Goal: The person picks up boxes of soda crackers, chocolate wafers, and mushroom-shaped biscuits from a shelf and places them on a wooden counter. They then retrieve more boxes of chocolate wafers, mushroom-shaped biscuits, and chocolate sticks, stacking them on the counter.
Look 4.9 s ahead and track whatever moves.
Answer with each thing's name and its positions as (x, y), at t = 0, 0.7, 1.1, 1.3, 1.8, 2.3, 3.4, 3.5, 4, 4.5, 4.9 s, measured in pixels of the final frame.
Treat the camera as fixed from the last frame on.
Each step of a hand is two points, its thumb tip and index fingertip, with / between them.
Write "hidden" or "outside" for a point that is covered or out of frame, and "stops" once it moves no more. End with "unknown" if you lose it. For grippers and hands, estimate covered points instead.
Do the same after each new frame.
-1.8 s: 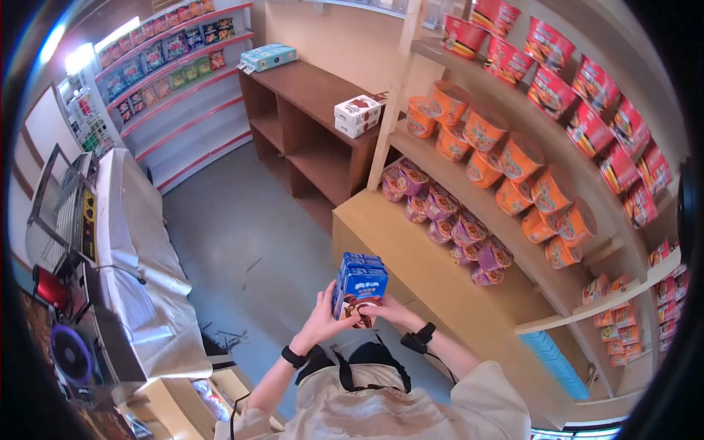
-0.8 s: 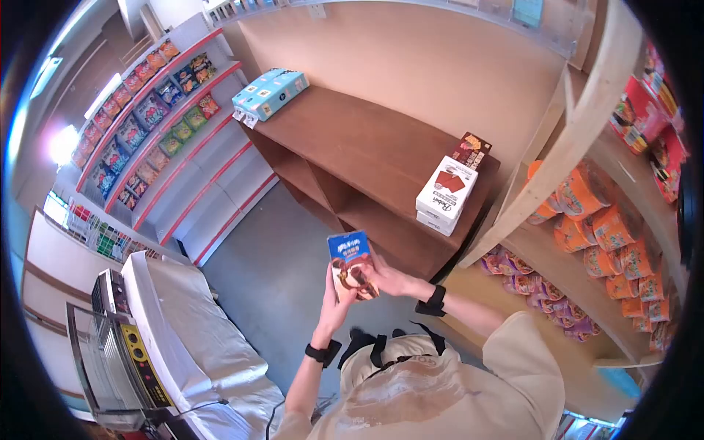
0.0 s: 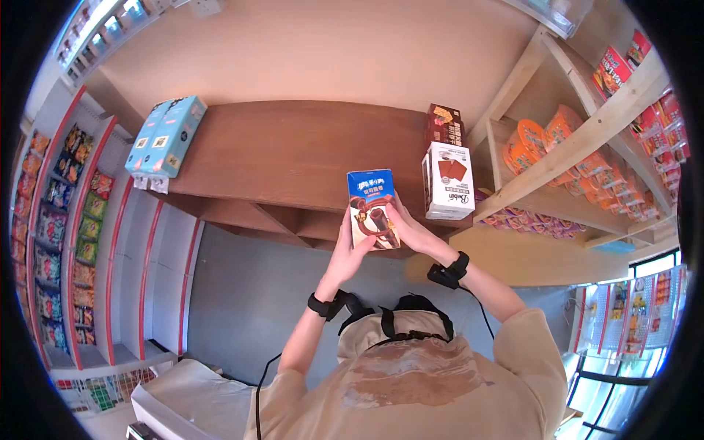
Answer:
stack of blue chocolate wafer boxes: (373, 209) (398, 136) (406, 119) (408, 119) (408, 121) (411, 120) (407, 116) (407, 116) (407, 116) (407, 116) hidden
left hand: (373, 236)/(353, 204) (392, 147)/(376, 136) (405, 127)/(384, 120) (402, 127)/(387, 120) (400, 128)/(391, 132) (402, 126)/(391, 127) (396, 363)/(388, 359) (397, 373)/(388, 369) (423, 368)/(413, 368) (529, 324)/(523, 322) (556, 310)/(551, 307)
right hand: (390, 204)/(387, 186) (488, 169)/(467, 170) (491, 192)/(477, 195) (485, 195)/(472, 199) (482, 204)/(470, 202) (483, 212)/(472, 209) (480, 310)/(477, 310) (487, 318)/(486, 319) (518, 332)/(516, 333) (555, 343)/(551, 346) (572, 338)/(568, 341)

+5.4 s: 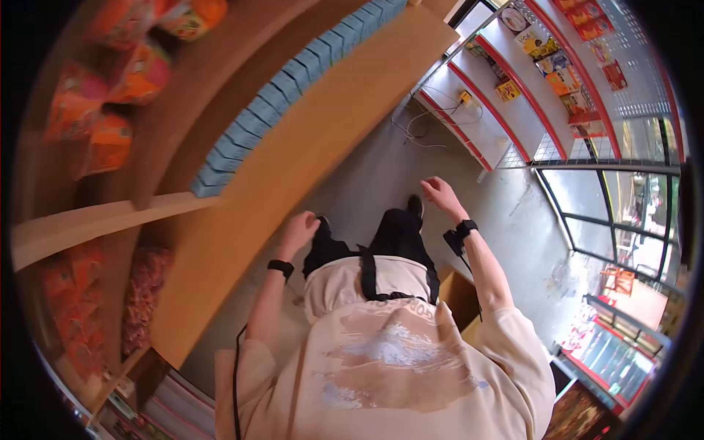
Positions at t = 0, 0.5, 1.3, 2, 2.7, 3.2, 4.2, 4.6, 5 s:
left hand: (319, 221)/(313, 218) (410, 211)/(402, 210) (452, 194)/(447, 191) (452, 184)/(448, 182) (497, 97)/(495, 81) (508, 100)/(506, 82) (516, 100)/(507, 82) (513, 104)/(496, 86) (503, 113)/(481, 101)
right hand: (422, 182)/(424, 183) (472, 123)/(473, 125) (505, 91)/(515, 86) (503, 99)/(515, 91) (508, 100)/(514, 90) (510, 104)/(510, 96) (523, 102)/(521, 98) (532, 96)/(517, 97) (511, 81)/(512, 84)

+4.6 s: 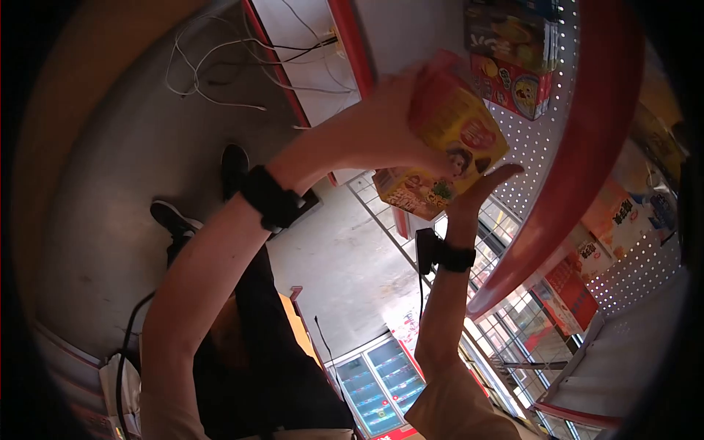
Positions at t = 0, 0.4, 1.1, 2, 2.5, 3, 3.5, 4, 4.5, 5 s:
stack of yellow and red biscuit boxes: (442, 141) (366, 185) (217, 262) hidden hidden hidden hidden hidden hidden hidden
red cartoon biscuit box: (509, 86) (515, 91) (505, 121) hidden hidden hidden hidden hidden hidden hidden
left hand: (445, 173)/(432, 70) (356, 221)/(324, 100) (202, 298)/(184, 213) unknown
right hand: (521, 164)/(476, 128) (491, 83)/(487, 88) (498, 116)/(501, 105) unknown

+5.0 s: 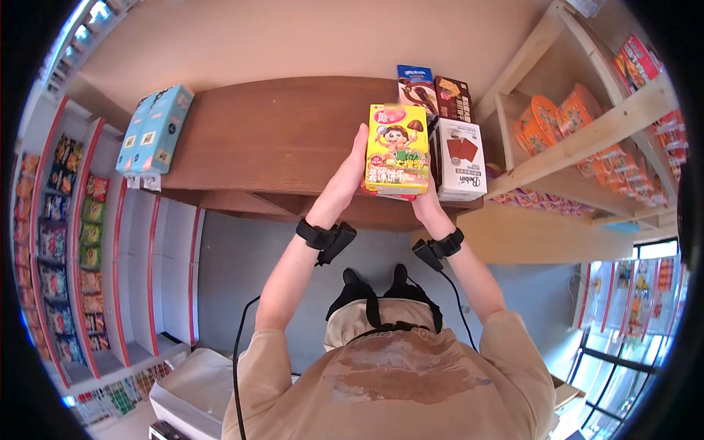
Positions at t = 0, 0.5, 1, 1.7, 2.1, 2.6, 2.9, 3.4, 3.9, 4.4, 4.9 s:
stack of yellow and red biscuit boxes: (397, 151) (405, 147) (403, 148) (417, 140) (418, 137) (420, 136) (422, 136) (421, 131) stops
red cartoon biscuit box: hidden (391, 190) (390, 192) hidden hidden hidden (416, 186) stops
left hand: (362, 126)/(391, 135) (367, 125)/(389, 132) (392, 202)/(383, 151) (421, 189)/(408, 159) (417, 187)/(404, 157) (421, 183)/(398, 138) (421, 180)/(393, 130) (421, 169)/(397, 130) (423, 166)/(396, 127) unknown
right hand: (426, 153)/(410, 146) (432, 144)/(416, 140) (489, 125)/(468, 125) (454, 201)/(482, 150) (466, 193)/(493, 143) (457, 120)/(460, 85) (446, 95)/(437, 85) (434, 89)/(425, 92) (436, 80)/(424, 88) stops

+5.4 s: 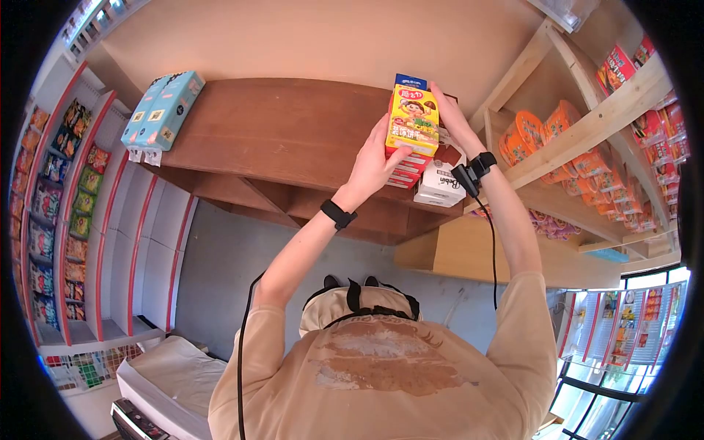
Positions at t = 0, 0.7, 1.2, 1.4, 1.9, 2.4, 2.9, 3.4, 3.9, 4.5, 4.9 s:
left hand: (409, 149)/(387, 113) (345, 212)/(342, 211) (343, 293)/(337, 290) (366, 304)/(360, 301) (439, 332)/(432, 328) (450, 371)/(444, 369) (499, 365)/(494, 364) (566, 334)/(562, 332) (585, 312)/(583, 310) (587, 332)/(585, 331) (584, 334)/(583, 333)
right hand: (433, 84)/(418, 94) (488, 184)/(480, 192) (445, 271)/(443, 271) (461, 271)/(457, 272) (494, 310)/(493, 312) (518, 325)/(516, 325) (546, 326)/(543, 324) (586, 319)/(582, 318) (599, 313)/(595, 314) (598, 327)/(595, 328) (595, 324)/(593, 326)

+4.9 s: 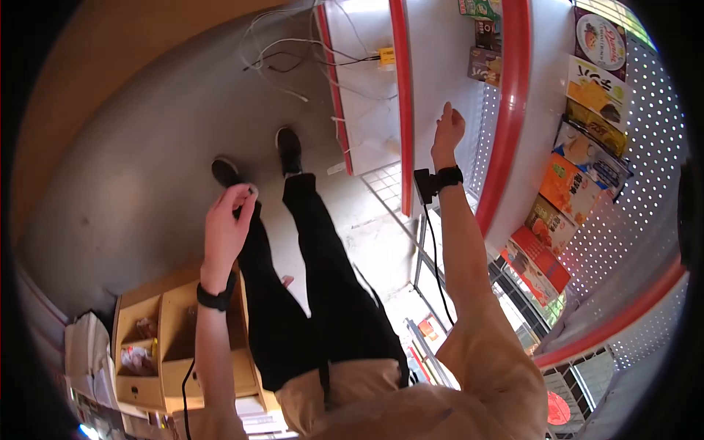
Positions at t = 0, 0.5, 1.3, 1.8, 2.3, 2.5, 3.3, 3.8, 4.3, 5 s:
purple and yellow snack boxes: (485, 66) (485, 66) (487, 73) (402, 154) hidden hidden hidden hidden hidden hidden
left hand: (251, 197)/(247, 188) (280, 167)/(279, 161) (279, 165)/(276, 156) (301, 223)/(271, 174) (177, 438)/(95, 393) unknown
right hand: (444, 103)/(445, 108) (484, 67)/(493, 80) (481, 75)/(496, 83) (372, 181)/(376, 156) (150, 425)/(105, 363) (100, 424)/(65, 377) unknown

